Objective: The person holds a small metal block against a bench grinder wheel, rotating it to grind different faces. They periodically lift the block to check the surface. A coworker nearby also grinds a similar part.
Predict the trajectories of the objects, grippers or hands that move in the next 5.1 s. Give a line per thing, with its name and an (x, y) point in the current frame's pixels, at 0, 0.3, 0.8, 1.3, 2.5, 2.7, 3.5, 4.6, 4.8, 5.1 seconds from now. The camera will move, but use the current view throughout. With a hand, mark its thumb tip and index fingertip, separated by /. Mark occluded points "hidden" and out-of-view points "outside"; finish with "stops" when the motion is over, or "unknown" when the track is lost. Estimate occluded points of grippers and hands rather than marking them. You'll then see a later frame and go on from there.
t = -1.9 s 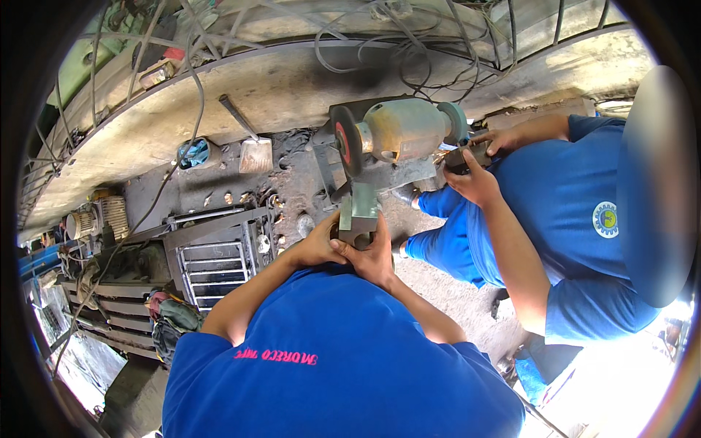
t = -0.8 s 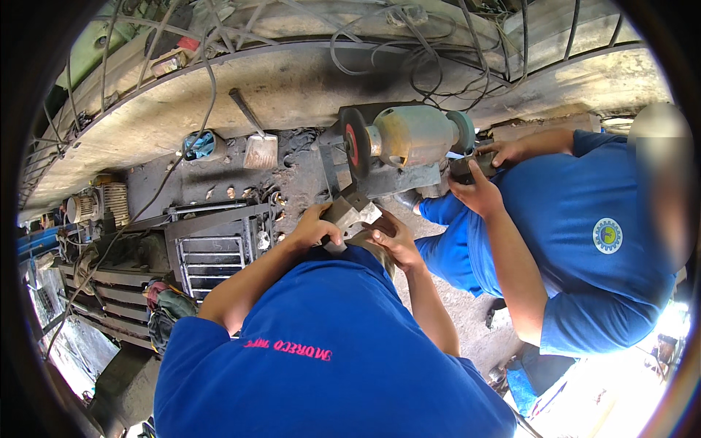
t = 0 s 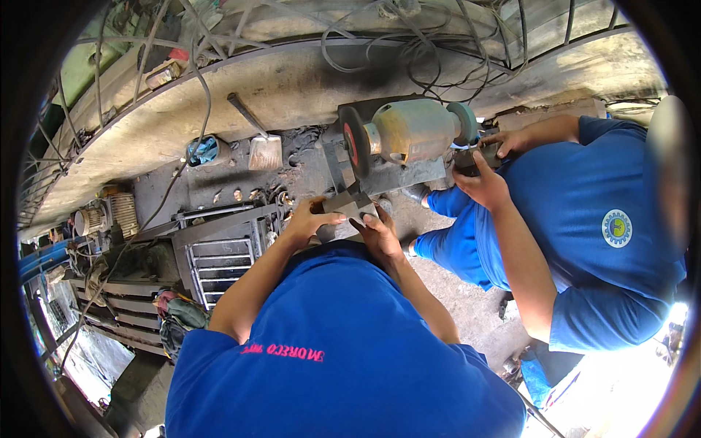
stepped metal block with bolt holes: (347, 205) (345, 200) (340, 195) (337, 194) (339, 190) (340, 189) (336, 189) (333, 189) (334, 189) (337, 195)
left hand: (341, 221)/(340, 207) (341, 218)/(339, 199) (325, 210)/(331, 190) (323, 203)/(329, 187) (326, 199)/(330, 183) (328, 200)/(330, 184) (322, 196)/(324, 184) (320, 194)/(323, 190) (321, 196)/(325, 187) (331, 216)/(330, 189)
right hand: (367, 217)/(362, 199) (370, 212)/(362, 195) (363, 208)/(356, 192) (362, 200)/(354, 191) (361, 198)/(354, 188) (363, 195)/(354, 185) (359, 194)/(350, 187) (356, 192)/(351, 190) (356, 192)/(351, 188) (363, 204)/(357, 185)

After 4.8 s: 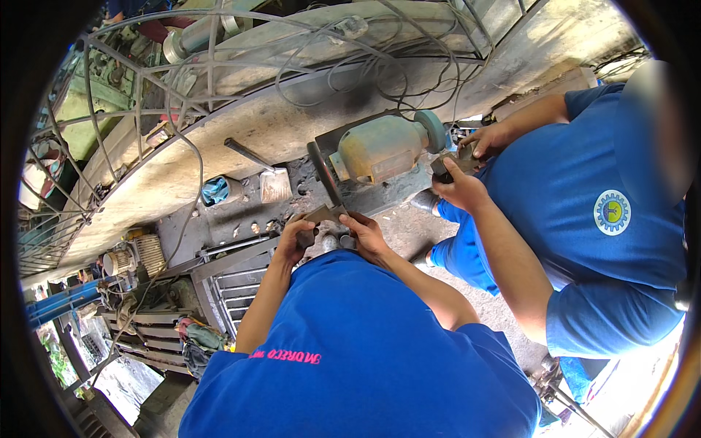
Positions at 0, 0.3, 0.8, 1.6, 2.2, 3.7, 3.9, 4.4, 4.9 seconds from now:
left hand: (310, 225)/(315, 216) (320, 243)/(318, 217) (331, 249)/(320, 218) (327, 237)/(319, 213) (321, 232)/(316, 212) stops
right hand: (341, 217)/(340, 213) (347, 228)/(344, 210) (355, 241)/(346, 210) (352, 230)/(346, 208) (348, 224)/(344, 210) stops

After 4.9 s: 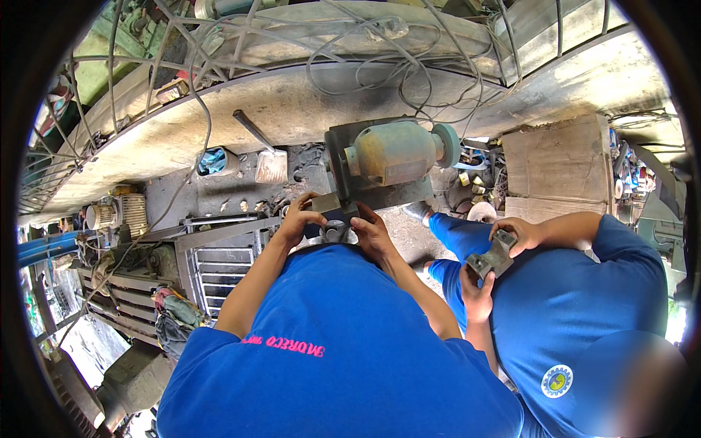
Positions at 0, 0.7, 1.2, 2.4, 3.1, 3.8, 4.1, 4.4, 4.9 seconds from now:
stepped metal block with bolt holes: (331, 206) (328, 204) (330, 206) (334, 209) (328, 209) (327, 226) stops
left hand: (322, 223)/(324, 202) (319, 215)/(322, 201) (320, 218)/(324, 204) (325, 214)/(327, 206) (322, 214)/(324, 203) (322, 250)/(320, 217) stops
right hand: (352, 220)/(352, 203) (348, 212)/(350, 202) (351, 214)/(353, 204) (354, 205)/(352, 201) (353, 210)/(348, 206) (349, 248)/(348, 214) (352, 250)/(349, 213) (354, 251)/(350, 214) (350, 246)/(347, 215)

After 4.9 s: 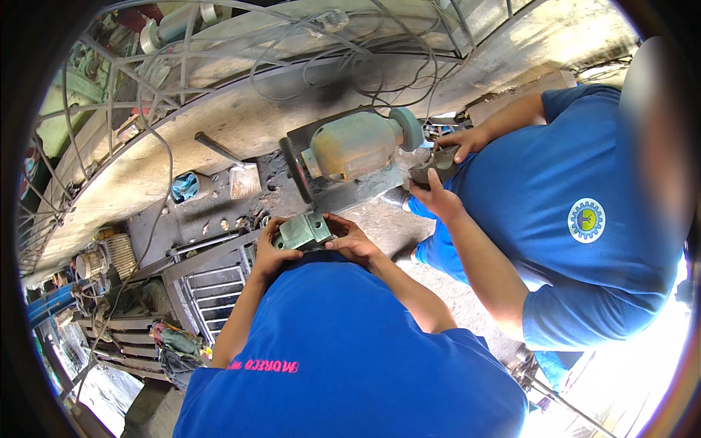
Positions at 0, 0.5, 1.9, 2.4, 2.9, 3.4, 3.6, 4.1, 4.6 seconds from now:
left hand: (300, 257)/(291, 225) (298, 257)/(291, 227) (299, 248)/(292, 222) (289, 246)/(287, 224) (290, 247)/(287, 226) (291, 250)/(289, 229) stops
right hand: (328, 247)/(320, 216) (326, 248)/(318, 218) (325, 237)/(318, 217) (319, 236)/(316, 218) (319, 239)/(317, 222) (320, 240)/(315, 226) (321, 242)/(318, 227) (320, 244)/(319, 233) (320, 246)/(318, 235)

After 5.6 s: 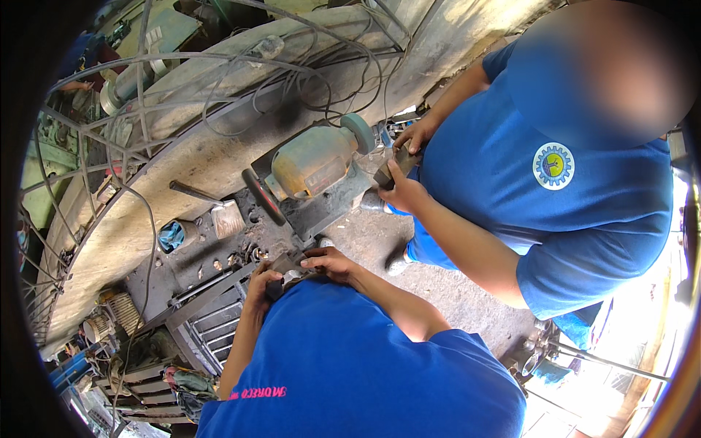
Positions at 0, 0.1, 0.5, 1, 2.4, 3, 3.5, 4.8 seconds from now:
stepped metal block with bolt holes: (286, 266) (286, 266) (286, 264) (286, 255) (284, 235) stops
left hand: (276, 277)/(278, 262) (277, 277)/(276, 262) (276, 275)/(276, 264) (282, 266)/(280, 254) (283, 237)/(280, 230) (279, 234)/(281, 237) (279, 246)/(276, 233) (287, 254)/(274, 234)
right hand: (304, 265)/(302, 257) (304, 265)/(302, 257) (303, 264)/(301, 258) (305, 254)/(307, 247) (301, 223)/(297, 218) (300, 221)/(298, 225) (304, 228)/(302, 219) (306, 239)/(299, 222)

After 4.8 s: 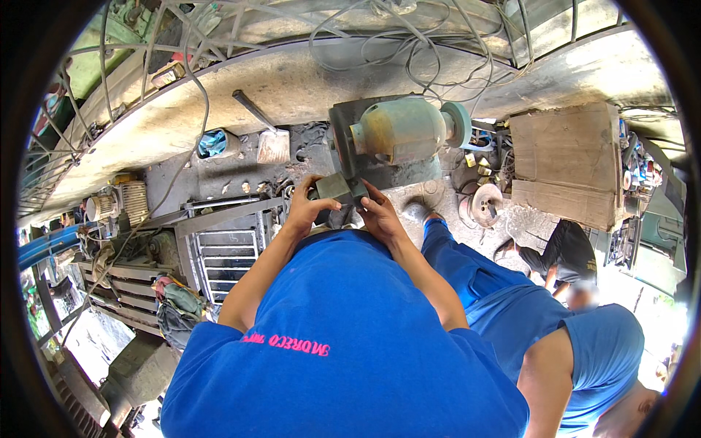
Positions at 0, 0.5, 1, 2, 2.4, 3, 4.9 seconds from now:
stepped metal block with bolt holes: (337, 191) (336, 188) (330, 190) (332, 185) (332, 187) (337, 210) (354, 197)
left hand: (337, 207)/(330, 182) (334, 203)/(329, 181) (328, 204)/(324, 185) (323, 190)/(324, 185) (323, 190)/(324, 187) (341, 238)/(327, 201) (357, 206)/(347, 196)
right hand: (361, 200)/(358, 180) (358, 197)/(358, 180) (353, 195)/(352, 180) (349, 187)/(349, 182) (349, 185)/(348, 183) (359, 230)/(363, 195) (370, 186)/(373, 176)

